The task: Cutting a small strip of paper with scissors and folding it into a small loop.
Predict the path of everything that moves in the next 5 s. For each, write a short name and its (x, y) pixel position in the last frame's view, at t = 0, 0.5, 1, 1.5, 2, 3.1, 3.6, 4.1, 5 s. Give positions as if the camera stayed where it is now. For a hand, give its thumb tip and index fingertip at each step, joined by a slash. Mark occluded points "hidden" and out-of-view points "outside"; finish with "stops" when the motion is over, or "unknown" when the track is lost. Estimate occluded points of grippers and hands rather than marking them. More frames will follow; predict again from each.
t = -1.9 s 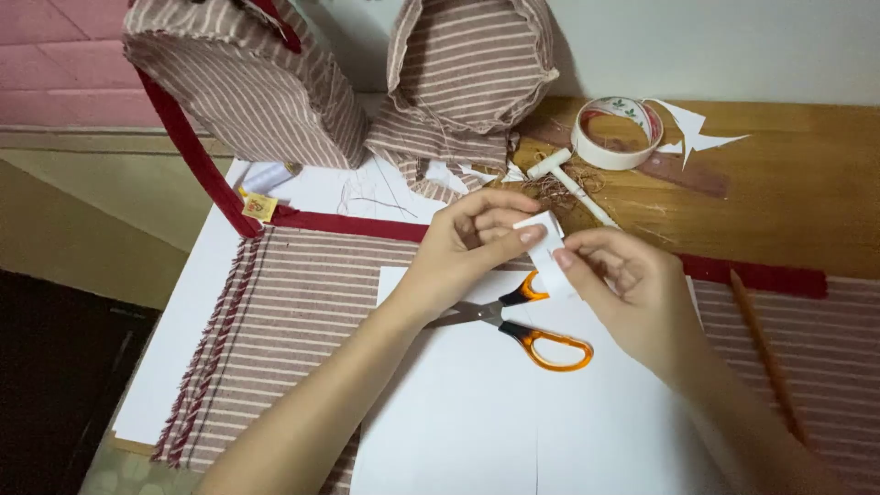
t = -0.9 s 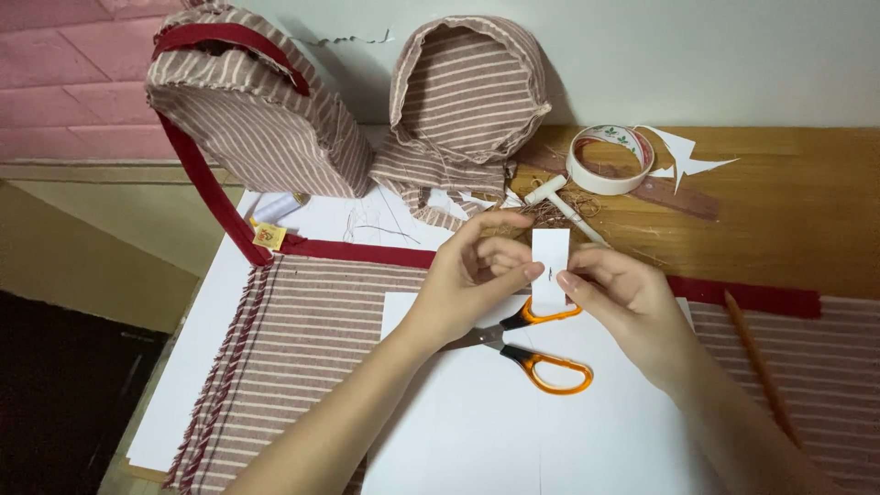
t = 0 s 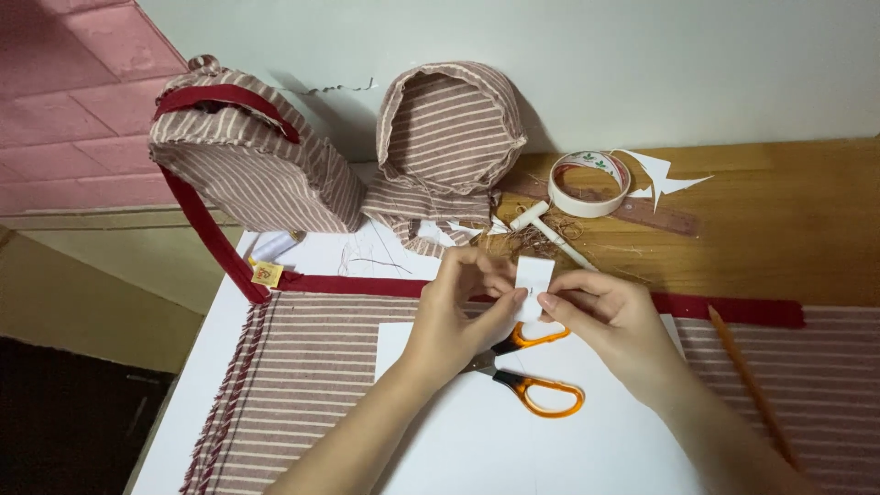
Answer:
left hand: (522, 297)/(498, 271) (526, 297)/(528, 280) (522, 295)/(523, 289) (502, 283)/(507, 288) (526, 293)/(533, 279) (518, 289)/(522, 292) (516, 286)/(519, 292) (528, 294)/(530, 282) (520, 292)/(520, 294)

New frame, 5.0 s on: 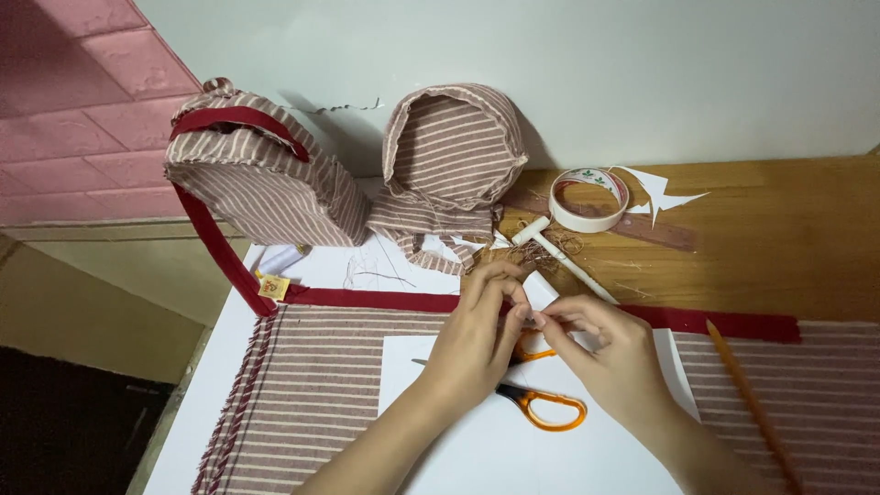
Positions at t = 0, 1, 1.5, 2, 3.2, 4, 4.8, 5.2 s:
small white paper strip: (538, 294) (558, 268) (530, 291) (540, 280) (544, 293) (532, 298) (528, 309) (523, 307)
left hand: (524, 306)/(523, 309) (489, 277)/(486, 280) (496, 277)/(505, 270) (526, 310)/(529, 275) (525, 304)/(529, 293) (544, 324)/(541, 283) stops
right hand: (542, 328)/(541, 315) (568, 293)/(569, 292) (559, 320)/(554, 304) (561, 311)/(559, 292) (560, 310)/(554, 267) (539, 327)/(539, 286) stops

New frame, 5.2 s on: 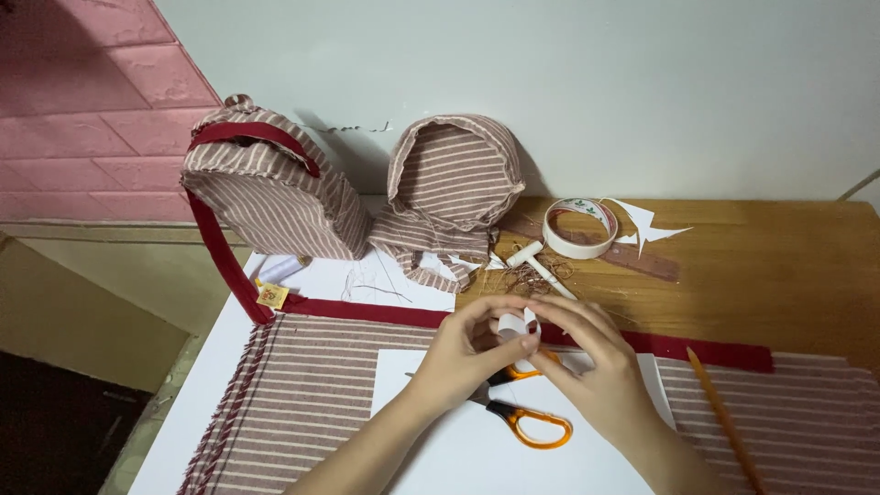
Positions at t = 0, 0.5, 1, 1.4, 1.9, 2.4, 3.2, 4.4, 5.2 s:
left hand: (533, 342)/(533, 306) (527, 334)/(518, 298) (523, 327)/(515, 296) (529, 340)/(524, 300) (519, 320)/(521, 295) (524, 328)/(521, 300) (522, 332)/(516, 295) (522, 324)/(506, 298) (526, 326)/(510, 302)
right hand: (529, 351)/(532, 304) (529, 352)/(530, 306) (524, 354)/(532, 300) (529, 349)/(529, 306) (532, 347)/(542, 301) (533, 351)/(541, 300) (524, 355)/(529, 301) (536, 340)/(535, 320) (537, 340)/(537, 325)

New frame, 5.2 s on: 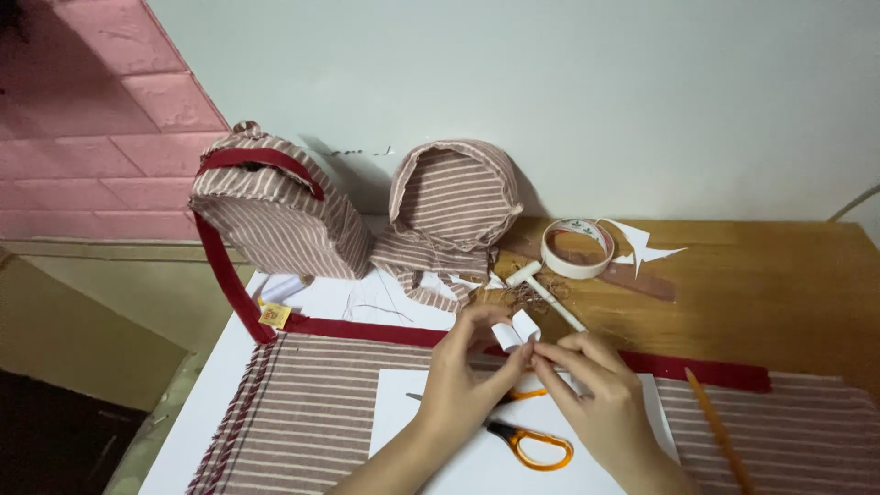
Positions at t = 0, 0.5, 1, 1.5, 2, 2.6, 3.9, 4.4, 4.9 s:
small white paper strip: (517, 331) (512, 329) (514, 329) (523, 325) (535, 333) (531, 347) (518, 352) stops
left hand: (525, 347)/(509, 324) (520, 346)/(503, 313) (517, 348)/(506, 325) (502, 339)/(513, 318) (501, 339)/(509, 314) (510, 354)/(517, 343) (504, 365)/(509, 351) (502, 353)/(503, 339) (506, 351)/(511, 344)
right hand: (536, 361)/(536, 346) (531, 359)/(532, 342) (532, 352)/(532, 338) (542, 347)/(541, 342) (554, 356)/(551, 338) (547, 363)/(541, 354) (541, 369)/(535, 314) (549, 354)/(546, 345) (540, 366)/(536, 339)

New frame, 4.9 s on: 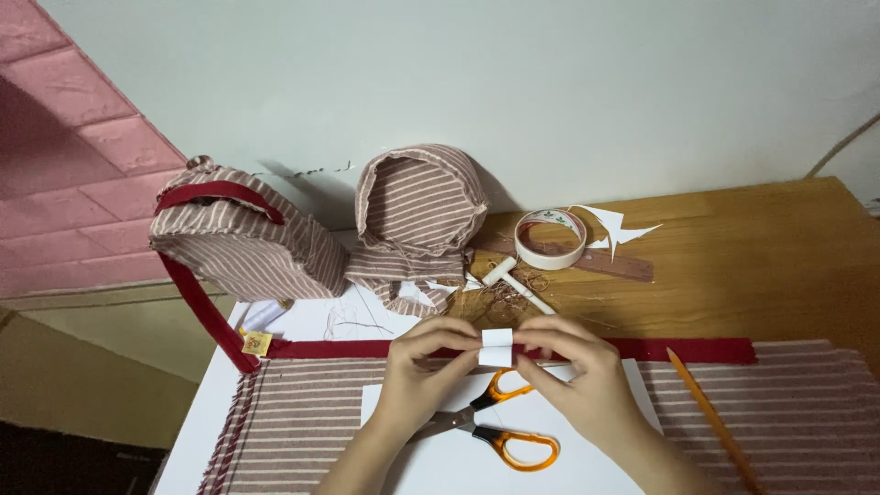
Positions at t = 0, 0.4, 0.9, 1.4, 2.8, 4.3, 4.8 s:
small white paper strip: (496, 348) (498, 349) (499, 349) (499, 349) (513, 341) stops
right hand: (517, 363)/(509, 337) (519, 363)/(509, 335) (521, 366)/(512, 340) (519, 370)/(517, 340) (533, 344)/(525, 334) (531, 355)/(523, 337) (525, 361)/(520, 340)

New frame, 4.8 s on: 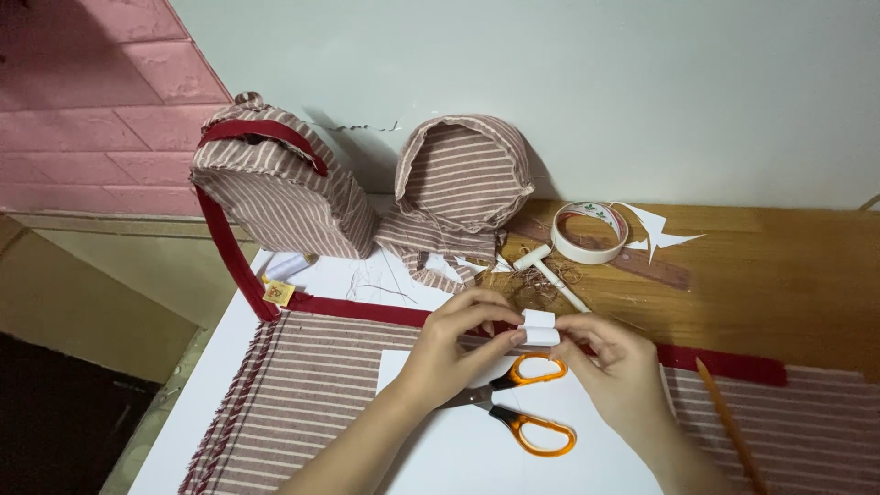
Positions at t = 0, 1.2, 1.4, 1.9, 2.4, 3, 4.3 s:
small white paper strip: (539, 327) (517, 325) (517, 325) (519, 325) (523, 327) (529, 332) (532, 334)
left hand: (520, 339)/(522, 321) (503, 328)/(508, 313) (504, 328)/(507, 315) (506, 328)/(508, 316) (510, 332)/(511, 325) stops

